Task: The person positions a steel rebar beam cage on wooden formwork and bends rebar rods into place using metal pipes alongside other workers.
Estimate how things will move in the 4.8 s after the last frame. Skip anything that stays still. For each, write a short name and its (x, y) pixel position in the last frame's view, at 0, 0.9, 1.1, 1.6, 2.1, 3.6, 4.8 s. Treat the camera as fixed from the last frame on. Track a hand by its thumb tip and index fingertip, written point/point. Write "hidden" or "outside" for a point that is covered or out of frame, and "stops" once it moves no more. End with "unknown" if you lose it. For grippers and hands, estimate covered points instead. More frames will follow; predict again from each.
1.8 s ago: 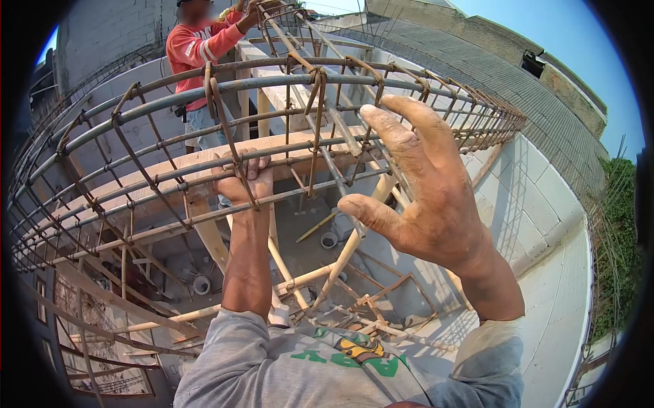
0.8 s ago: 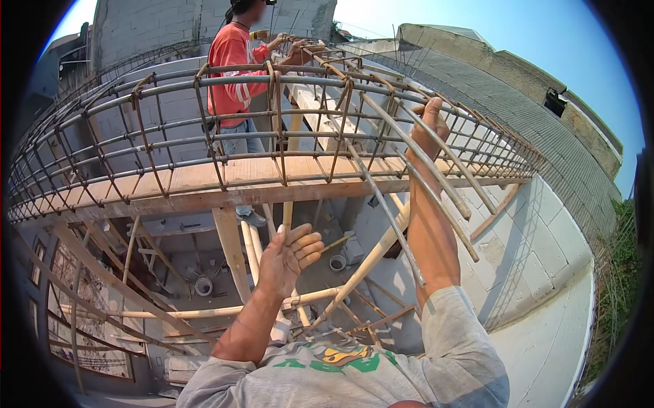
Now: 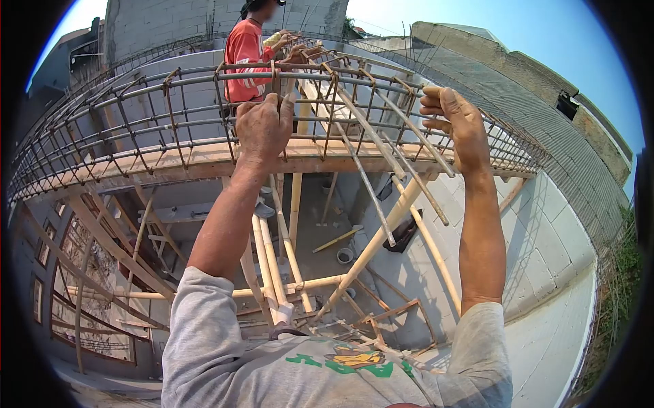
steel rebar rod: (417, 133) (417, 133) (427, 138) (438, 148) (425, 147) (437, 146) (437, 146)
steel rebar rod: (371, 131) (371, 131) (371, 131) (423, 147) (405, 140) stops
steel rebar rod: (419, 184) (419, 184) (419, 184) (419, 184) (419, 184) (396, 169) (419, 199)
steel rebar rod: (366, 184) (366, 184) (366, 184) (366, 184) (370, 199) (369, 180) (376, 197)
left hand: (292, 97)/(279, 106) (353, 171)/(336, 128) (384, 148)/(401, 120) (432, 105)/(424, 132) (386, 167)/(394, 157) (411, 198)/(396, 205) (386, 187)/(381, 173)
right hand: (437, 97)/(426, 95) (423, 116)/(406, 111) (454, 141)/(412, 120) (465, 143)/(431, 131) (444, 153)/(418, 136) (392, 159)/(384, 169) (399, 178)/(395, 166)

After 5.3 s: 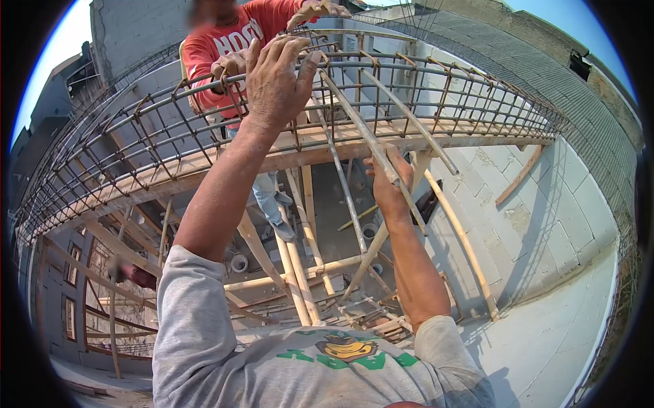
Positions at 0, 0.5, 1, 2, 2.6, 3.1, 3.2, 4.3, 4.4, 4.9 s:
long steel rebar beam cage: (312, 102) (300, 106) (303, 106) (307, 108) (268, 91) (335, 100) (338, 96) (327, 93) (331, 94) (341, 100)
steel rebar rod: (414, 119) (414, 119) (414, 119) (395, 117) (371, 98) (404, 112) (395, 105) (417, 103) stops
steel rebar rod: (402, 186) (389, 193) (399, 195) (380, 186) stops
left hand: (316, 57)/(308, 43) (314, 51)/(303, 55) (317, 53)/(304, 59) (317, 66)/(312, 57) (319, 59)/(315, 52) (360, 75)/(347, 47) (352, 81)/(345, 55) (362, 73)/(356, 39) (362, 72)/(354, 37) (370, 72)/(357, 38)
right hand: (377, 148)/(371, 147) (374, 168)/(367, 162) (375, 159)/(369, 154) (446, 125)/(407, 138) (432, 151)/(420, 143) (423, 157)/(430, 139) (416, 157)/(421, 138) (438, 129)/(448, 125) (437, 128)/(450, 125) (431, 115)/(461, 126)

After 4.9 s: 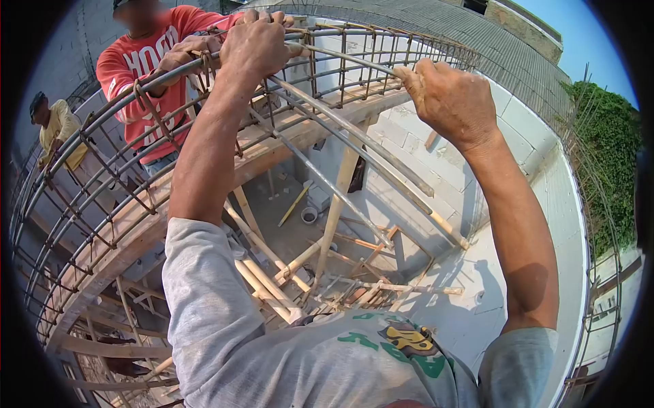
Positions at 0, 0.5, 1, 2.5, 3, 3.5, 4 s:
long steel rebar beam cage: (261, 92) (249, 92) (272, 77) (180, 125) (175, 124) (148, 141) (174, 127)
steel rebar rod: (373, 66) (379, 62) (365, 53) (354, 56) stops
steel rebar rod: (358, 135) (358, 135) (358, 135) (322, 89) (269, 93) (155, 137) (289, 85)
left hand: (302, 49)/(281, 15) (301, 49)/(280, 29) (305, 52)/(270, 39) unknown
right hand: (400, 79)/(428, 84) (413, 54)/(428, 48) (403, 27)/(402, 19) (464, 153)/(354, 138) (498, 170)/(326, 184) outside/(164, 252) (401, 139)/(344, 151)

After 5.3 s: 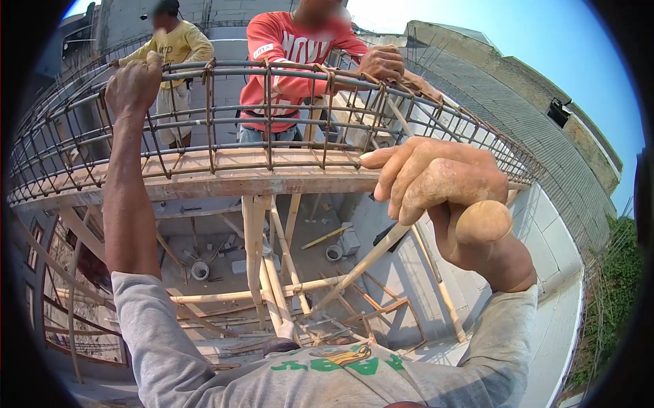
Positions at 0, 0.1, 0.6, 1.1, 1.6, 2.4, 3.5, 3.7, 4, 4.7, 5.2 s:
long steel rebar beam cage: (317, 114) (307, 117) (341, 113) (314, 111) (372, 128) (385, 136) (384, 133) (386, 124) (392, 128) (393, 133) (390, 124)
steel rebar rod: (407, 128) (396, 124) (337, 108) (283, 78) (296, 82) (318, 88) stops
steel rebar rod: (445, 205) (445, 205) (445, 205) (445, 205) (445, 205) (440, 196) (451, 200) (457, 196) (457, 194) (455, 186) (442, 161)
left hand: (155, 53)/(145, 72) (153, 51)/(144, 72) (153, 51)/(145, 71) (154, 55)/(146, 67) (150, 57)/(141, 69) (345, 175)/(340, 158) (373, 120)/(361, 125) (378, 115)/(357, 120) (381, 118)/(356, 124) (374, 116)/(348, 121) (376, 117)/(355, 123)
right hand: (473, 250)/(405, 223) (428, 220)/(380, 205) (153, 156)/(205, 69) (165, 60)/(210, 26) (276, 172)/(290, 121) (451, 234)/(459, 214) (465, 232)/(469, 228) (473, 222)/(478, 223) (466, 214)/(480, 220) (485, 187)/(486, 193) (470, 151)/(479, 132)

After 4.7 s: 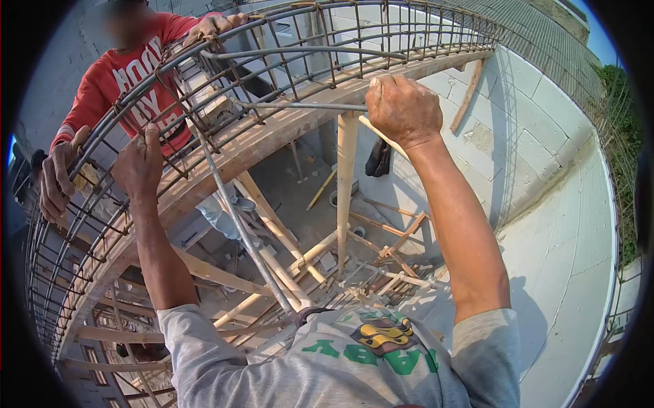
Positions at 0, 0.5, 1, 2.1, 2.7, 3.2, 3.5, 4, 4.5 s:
long steel rebar beam cage: (194, 112) (178, 111) (169, 129) (131, 167) (129, 171) (146, 153) (146, 157) (123, 175) (147, 150)
steel rebar rod: (332, 106) (310, 82) (299, 105) stops
steel rebar rod: (240, 224) (240, 224) (240, 224) (177, 223) (164, 226) (152, 221) (146, 220) (133, 198) (155, 190)
left hand: (150, 124)/(146, 144) (152, 123)/(149, 142) (153, 128)/(149, 136) (59, 224)/(70, 243) (63, 222)/(73, 245) (63, 220)/(71, 236) (58, 223)/(73, 235) (52, 234)/(66, 232) (57, 230)/(68, 233)
right hand: (374, 83)/(386, 90) (339, 45)/(332, 13) (328, 93)/(339, 69) (153, 340)/(163, 315) (129, 322)/(130, 303) (103, 306)/(104, 284) (94, 299)/(82, 270) (73, 239)/(67, 207) (102, 251)/(90, 222)

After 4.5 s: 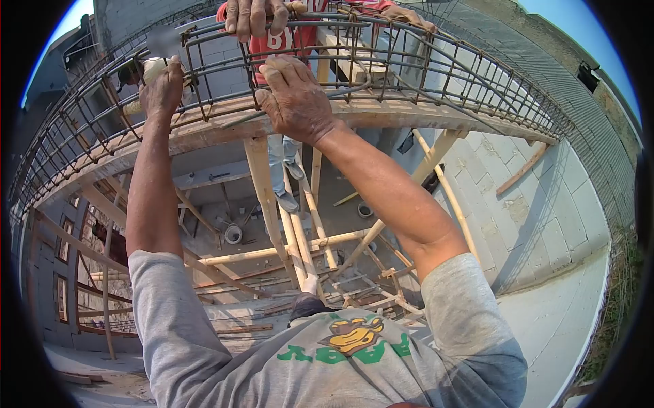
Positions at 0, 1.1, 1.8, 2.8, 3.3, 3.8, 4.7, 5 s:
long steel rebar beam cage: (322, 63) (340, 61) (275, 64) stops
steel rebar rod: (329, 93) (317, 84) (260, 130) stops
left hand: (177, 60)/(174, 76) (171, 63)/(167, 79) (174, 109)/(171, 97) (228, 264)/(217, 270) (251, 301)/(245, 302) (232, 251)/(226, 250) (283, 96)/(267, 91) (270, 91)/(250, 96)
right hand: (257, 98)/(264, 68) (242, 73)/(260, 56) (317, 124)/(317, 93) (270, 127)/(267, 94) (271, 130)/(268, 97) (277, 122)/(267, 93) (278, 122)/(275, 100) (282, 117)/(272, 99)

